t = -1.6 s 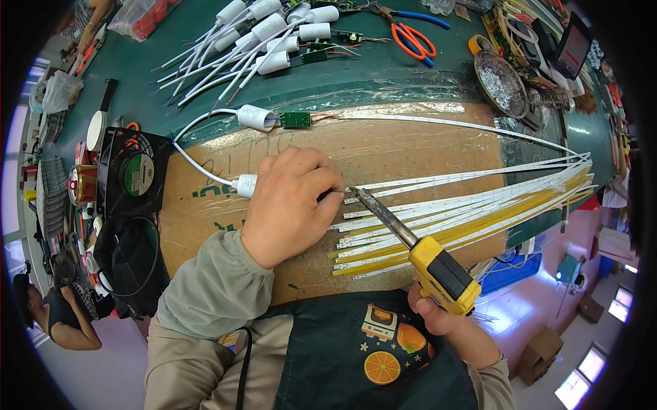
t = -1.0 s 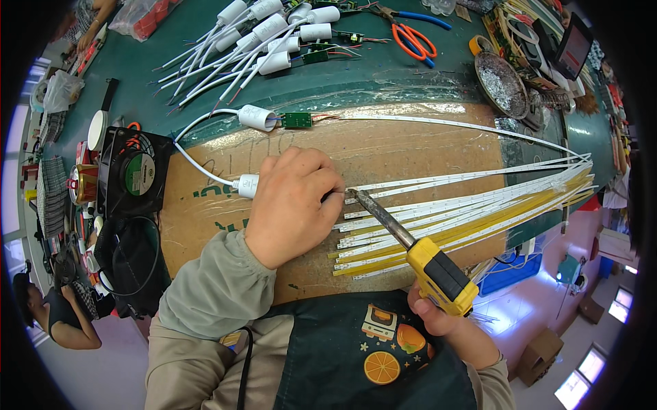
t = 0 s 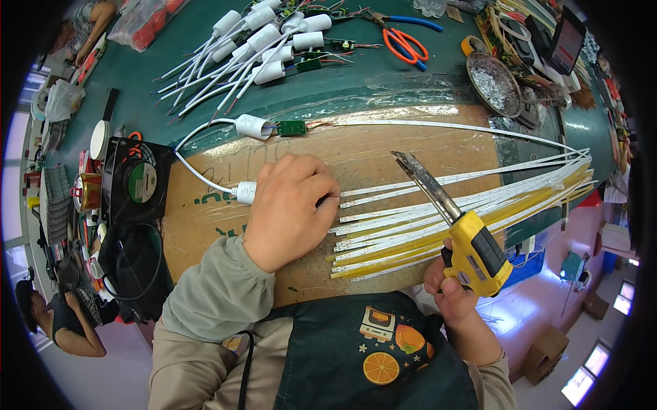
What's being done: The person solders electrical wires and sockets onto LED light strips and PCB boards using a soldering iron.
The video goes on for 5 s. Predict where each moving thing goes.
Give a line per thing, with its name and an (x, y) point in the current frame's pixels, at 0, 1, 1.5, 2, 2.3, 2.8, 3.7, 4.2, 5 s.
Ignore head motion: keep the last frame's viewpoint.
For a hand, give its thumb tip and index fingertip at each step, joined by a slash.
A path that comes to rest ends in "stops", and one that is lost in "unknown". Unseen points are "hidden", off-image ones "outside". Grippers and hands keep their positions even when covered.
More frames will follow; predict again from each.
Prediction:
yellow soldering gun: (473, 244) (471, 238) (471, 241) (472, 239) (475, 240) (475, 239) (436, 281) (431, 278) (432, 277)
white socket with cable and circuit board: (246, 192) (244, 192) (249, 173) (255, 155) (258, 144) stops
white socket with cable and circuit board: (277, 54) (277, 54) (277, 54) (286, 51) (270, 45) (254, 186) (255, 195) stops
long white LED strip: (464, 174) (470, 176) (471, 130) (455, 121) stops
left hand: (328, 199)/(330, 195) (321, 207)/(326, 187) (303, 131)/(300, 112) (324, 68)/(320, 58) (295, 45)/(292, 36) (315, 216)/(324, 208) (323, 219)/(333, 210) stops
right hand: (445, 284)/(443, 236) (446, 279)/(444, 234) (446, 277)/(444, 237) (446, 276)/(442, 236) (446, 280)/(445, 233) (446, 280)/(444, 236) (411, 313)/(415, 304) (409, 311)/(413, 307) (406, 312)/(411, 303)

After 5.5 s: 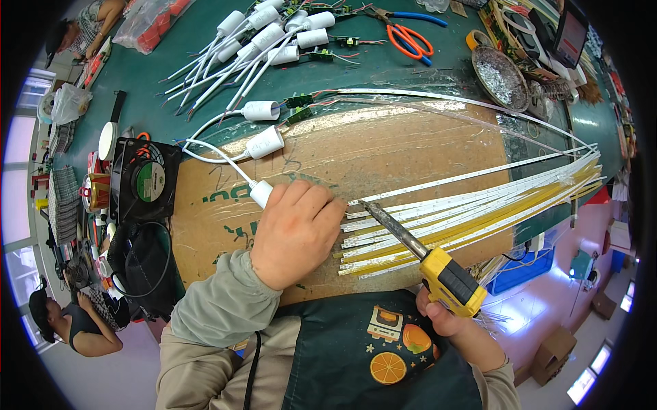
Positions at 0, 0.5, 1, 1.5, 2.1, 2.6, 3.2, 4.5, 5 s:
right hand: (420, 310)/(423, 296) (422, 304)/(422, 303) (421, 302)/(422, 303) (422, 301)/(422, 301) (421, 302)/(422, 300) (420, 302)/(422, 298) (419, 304)/(422, 295) (426, 305)/(424, 291) (431, 299)/(427, 300)

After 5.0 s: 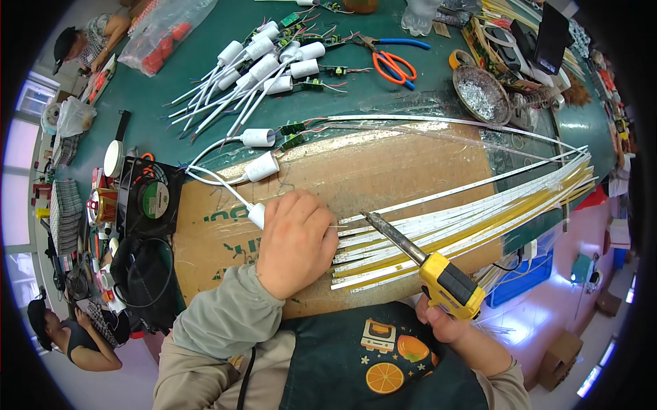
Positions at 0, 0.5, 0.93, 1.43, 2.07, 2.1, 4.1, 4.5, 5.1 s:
yellow soldering gun: (443, 278) (439, 280) (435, 280) (436, 281) (436, 283) (436, 283) (437, 279) (433, 279) (544, 222)
right hand: (423, 310)/(420, 312) (417, 312)/(416, 301) (417, 311)/(414, 300) (412, 312)/(413, 304) (412, 312)/(414, 306) (412, 313)/(414, 307) (417, 318)/(413, 285) (414, 317)/(411, 291) (512, 254)/(502, 213)

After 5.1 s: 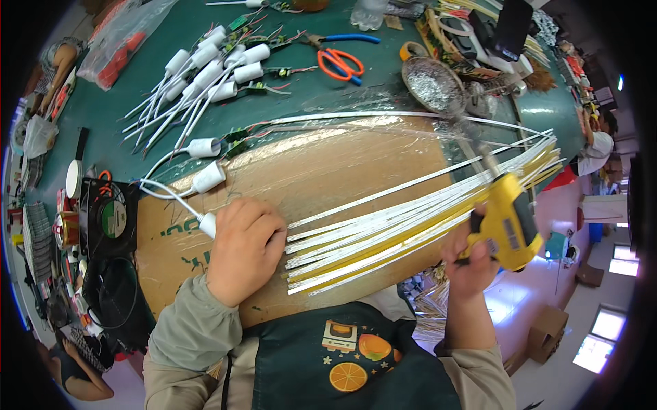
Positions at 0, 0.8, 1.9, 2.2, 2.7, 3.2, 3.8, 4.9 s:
yellow soldering gun: (507, 210) (454, 227) (449, 231) (450, 232) (446, 232) (447, 230) (456, 228) (454, 225)
white socket with cable and circuit board: (210, 224) (209, 224) (209, 224) (197, 189) (212, 178) stops
white socket with cable and circuit board: (256, 53) (256, 53) (256, 53) (256, 53) (255, 54) (255, 14) (235, 224) (233, 234)
long white LED strip: (421, 179) (421, 179) (417, 182) (411, 145) (406, 127) stops
left hand: (280, 234)/(280, 230) (281, 231)/(283, 228) (261, 240)/(265, 228) (251, 179)/(256, 168) (231, 79)/(227, 67) (216, 42)/(228, 24) (256, 221)/(257, 196) (267, 213)/(276, 207)
right hand: (474, 245)/(461, 204) (439, 268)/(419, 229) (430, 272)/(416, 230) (431, 271)/(416, 231) (428, 270)/(416, 229) (427, 269)/(415, 228) (435, 269)/(421, 225) (435, 267)/(419, 225)

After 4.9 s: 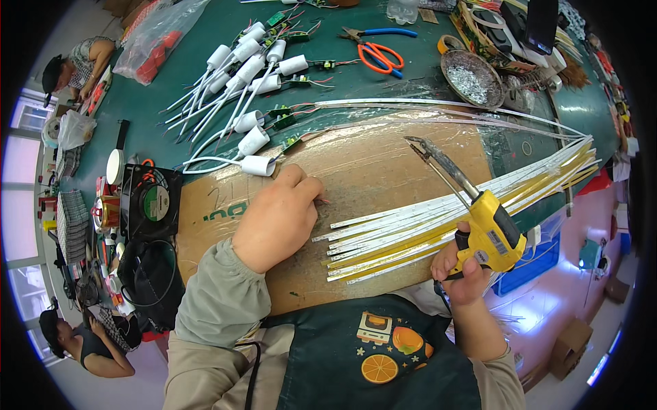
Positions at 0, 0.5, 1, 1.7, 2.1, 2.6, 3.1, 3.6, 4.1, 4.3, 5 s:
yellow soldering gun: (492, 221) (490, 222) (488, 222) (449, 268) (434, 282) (429, 280) (442, 279) (444, 280) (441, 279) (441, 279) (432, 283)
white socket with cable and circuit board: (275, 220) (267, 243) (257, 250) hidden hidden (253, 252) (254, 251) (257, 251) (262, 249) stops
left hand: (309, 202)/(318, 197) (320, 221)/(319, 217) (325, 227)/(323, 224) unknown
right hand: (471, 262)/(458, 219) (470, 262)/(456, 220) (467, 264)/(456, 221) (433, 307)/(425, 270) (410, 320)/(412, 290) (411, 314)/(412, 300) (419, 311)/(422, 315) (421, 311)/(423, 313) (423, 312)/(421, 312) (421, 311)/(420, 310) (410, 312)/(411, 306)

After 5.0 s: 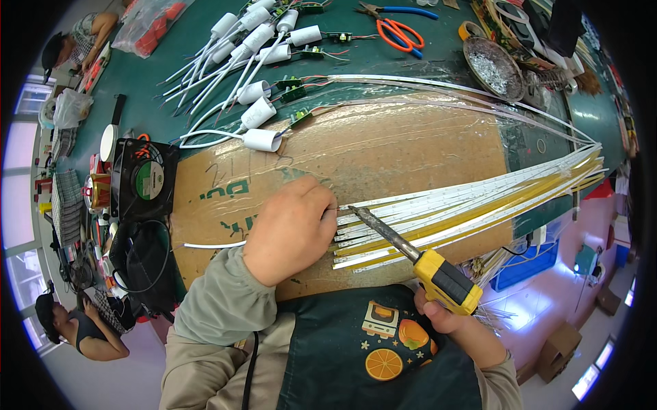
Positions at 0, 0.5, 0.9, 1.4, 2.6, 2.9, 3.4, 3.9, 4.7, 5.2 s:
yellow soldering gun: (438, 275) (433, 270) (444, 271) (445, 271) (444, 273) (444, 273) (445, 273) (446, 273) (435, 272) (493, 255)
right hand: (415, 304)/(415, 298) (412, 303)/(414, 289) (421, 307)/(420, 296) (421, 302)/(422, 300) (421, 303)/(421, 294) (421, 301)/(422, 296) (422, 301)/(422, 299) (422, 303)/(423, 297) (413, 307)/(415, 285) (464, 299)/(463, 239)

